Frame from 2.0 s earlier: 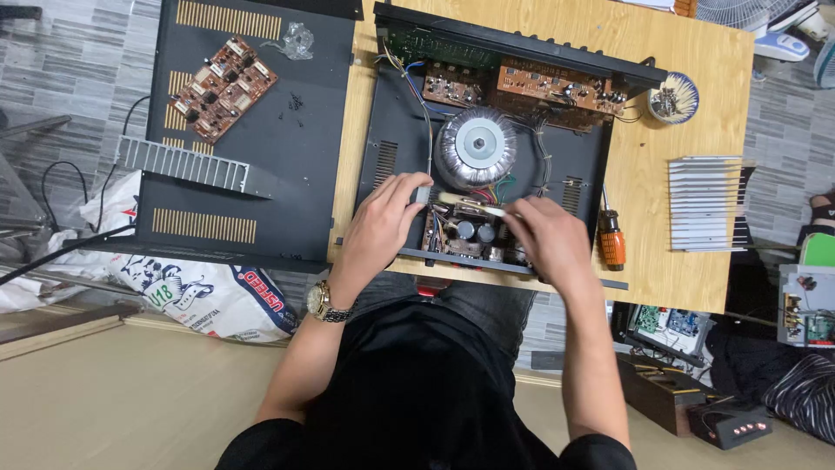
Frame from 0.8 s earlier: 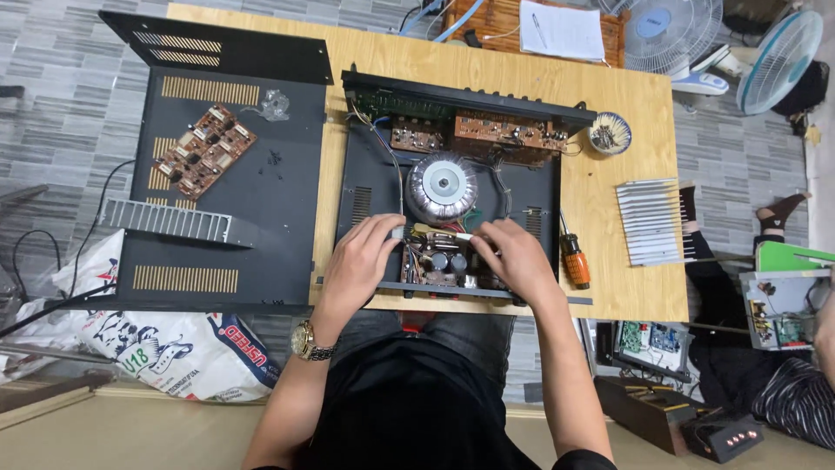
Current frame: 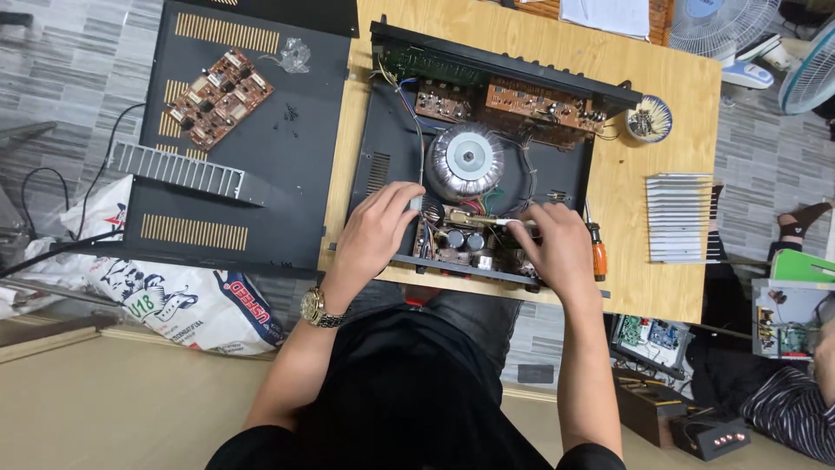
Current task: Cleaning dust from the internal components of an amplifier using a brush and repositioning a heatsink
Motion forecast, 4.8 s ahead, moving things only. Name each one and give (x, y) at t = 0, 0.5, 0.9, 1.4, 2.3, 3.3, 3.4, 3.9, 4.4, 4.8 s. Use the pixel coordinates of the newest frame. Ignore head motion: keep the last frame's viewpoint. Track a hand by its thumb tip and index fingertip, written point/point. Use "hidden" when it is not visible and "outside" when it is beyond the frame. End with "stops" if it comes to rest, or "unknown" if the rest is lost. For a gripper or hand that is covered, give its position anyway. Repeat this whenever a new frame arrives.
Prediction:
small wooden-handled brush: (485, 219) (478, 214) (460, 214) (453, 210) (454, 201) (449, 171) (448, 170) (451, 174) (456, 178) (461, 179)
left hand: (415, 211)/(423, 190) (417, 211)/(425, 192) (420, 212)/(430, 197) (420, 212)/(429, 195) (421, 214)/(430, 199) (425, 212)/(434, 197) (425, 210)/(435, 196) (432, 218)/(436, 200) stops
right hand: (511, 225)/(522, 224) (507, 220)/(514, 223) (489, 217)/(499, 220) (481, 216)/(492, 218) (481, 211)/(489, 217) (467, 142)/(479, 152) (463, 139)/(472, 151) (459, 149)/(470, 159) (471, 148)/(481, 158) (477, 146)/(490, 157)

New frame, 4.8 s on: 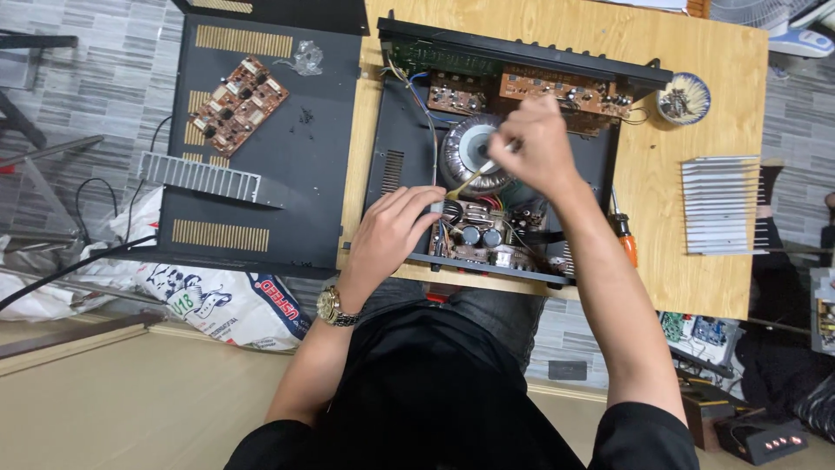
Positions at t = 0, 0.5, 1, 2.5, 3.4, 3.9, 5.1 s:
small wooden-handled brush: (476, 175) (487, 149) (486, 211) (489, 207) (511, 131) (517, 134) (535, 135)
left hand: (441, 214)/(447, 199) (435, 210)/(435, 195) (433, 210)/(432, 194) (436, 209)/(435, 196) (433, 203)/(436, 180) (491, 108)/(504, 84) (510, 132)/(503, 113)
right hand: (492, 140)/(506, 151) (517, 108)/(536, 136) (520, 216)/(518, 214) (506, 212)/(511, 213) (536, 158)/(530, 137) (537, 161)/(525, 152) (559, 162)/(563, 149)

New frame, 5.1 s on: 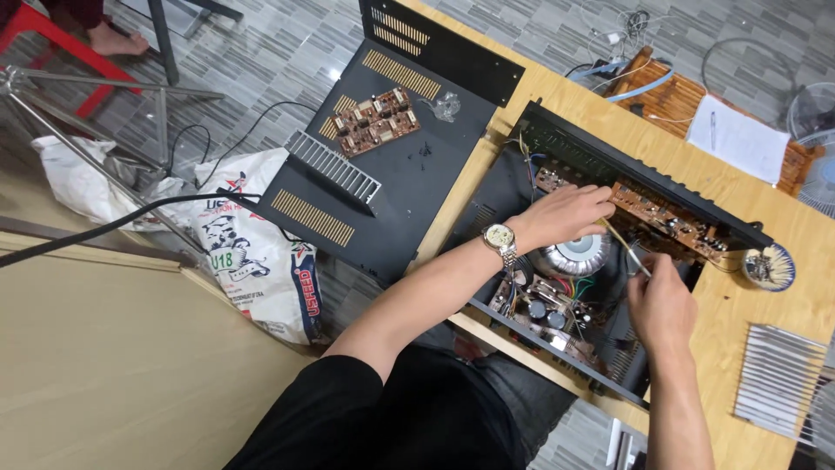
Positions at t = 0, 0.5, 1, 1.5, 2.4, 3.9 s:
small wooden-handled brush: (625, 245) (624, 249) (626, 249) (625, 243) (577, 246) (591, 264)
left hand: (604, 234)/(605, 216) (600, 229)/(602, 220) (603, 234)/(607, 221) (620, 208)/(615, 209) (584, 195)/(572, 199) (581, 208)/(570, 210)
right hand: (640, 278)/(647, 268) (633, 278)/(643, 266) (636, 269)/(642, 269) (632, 263)/(642, 269) (592, 260)/(603, 276) (595, 277)/(602, 274)

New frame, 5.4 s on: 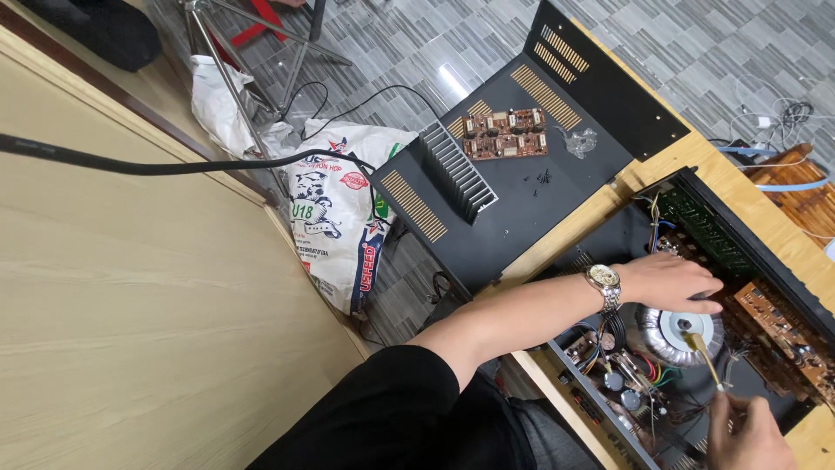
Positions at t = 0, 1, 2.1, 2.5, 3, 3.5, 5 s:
small wooden-handled brush: (708, 362) (697, 348) (729, 343) (729, 330) (740, 342) (790, 349) (762, 302)
left hand: (719, 312)/(713, 294) (717, 300)/(692, 296) (728, 301)/(730, 297) (728, 328)/(712, 312) (727, 330)/(728, 323) (728, 317)/(731, 315) (719, 314)/(712, 296)
right hand: (718, 394)/(727, 411) (710, 377)/(724, 392) (733, 369)/(745, 375) (731, 360)/(744, 373) (735, 358)/(749, 365) (801, 365)/(807, 353) (755, 297)/(746, 311)

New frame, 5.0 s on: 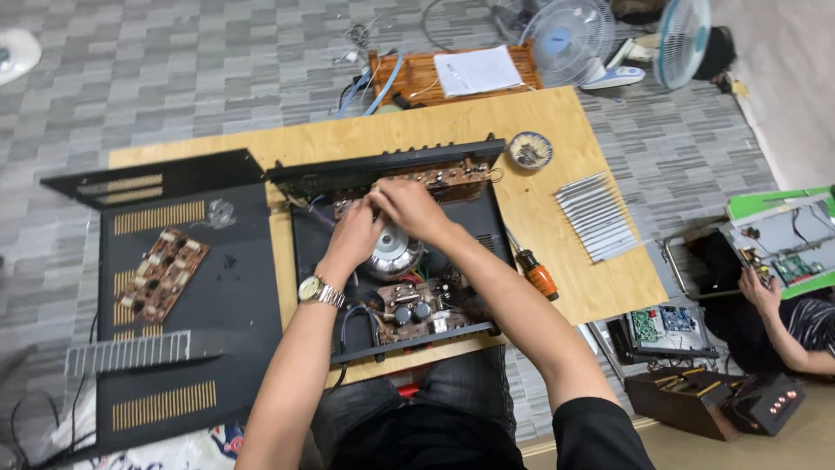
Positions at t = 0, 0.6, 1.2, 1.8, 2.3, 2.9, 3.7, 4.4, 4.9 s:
small wooden-handled brush: (377, 191) (374, 192) (370, 188) (386, 178) (384, 180) (382, 193) (379, 192) (354, 212) (355, 225)
left hand: (387, 213)/(377, 206) (390, 210)/(380, 207) (387, 210)/(384, 209) (389, 209)/(388, 203) (386, 214)/(383, 210) (388, 211)/(377, 208) (382, 230)/(368, 234) (400, 297)/(383, 274) (397, 296)/(380, 274)
right hand: (371, 194)/(381, 202) (370, 196)/(380, 202) (364, 192)/(379, 202) (378, 165)/(379, 186) (378, 167)/(376, 187) (374, 175)/(376, 190) (380, 170)/(376, 188) (369, 179)/(362, 198) (363, 200)/(362, 214)

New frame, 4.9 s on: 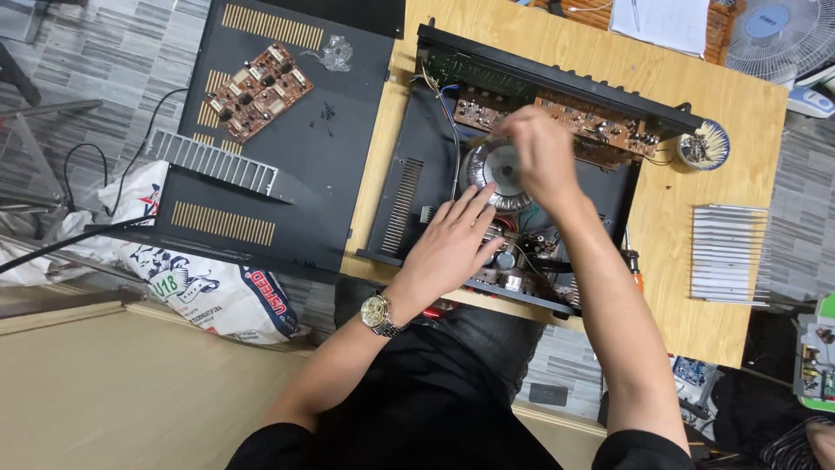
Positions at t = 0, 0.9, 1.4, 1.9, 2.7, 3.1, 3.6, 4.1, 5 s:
small wooden-handled brush: (489, 144) (476, 170) (469, 180) (488, 187) (537, 184) (534, 188) (559, 174) (556, 163) hidden
left hand: (503, 244)/(492, 211) (503, 243)/(492, 212) (497, 242)/(490, 220) (452, 227)/(453, 208) (463, 228)/(456, 205) (462, 228)/(456, 207) (459, 229)/(452, 201) (461, 227)/(453, 203) (464, 231)/(459, 207)
right hand: (516, 120)/(500, 134) (488, 141)/(482, 152) (468, 160)/(477, 173) (505, 165)/(499, 178) (603, 123)/(557, 141) (537, 155)/(530, 182) (596, 125)/(568, 152) (585, 125)/(560, 147) (548, 145)/(537, 146)

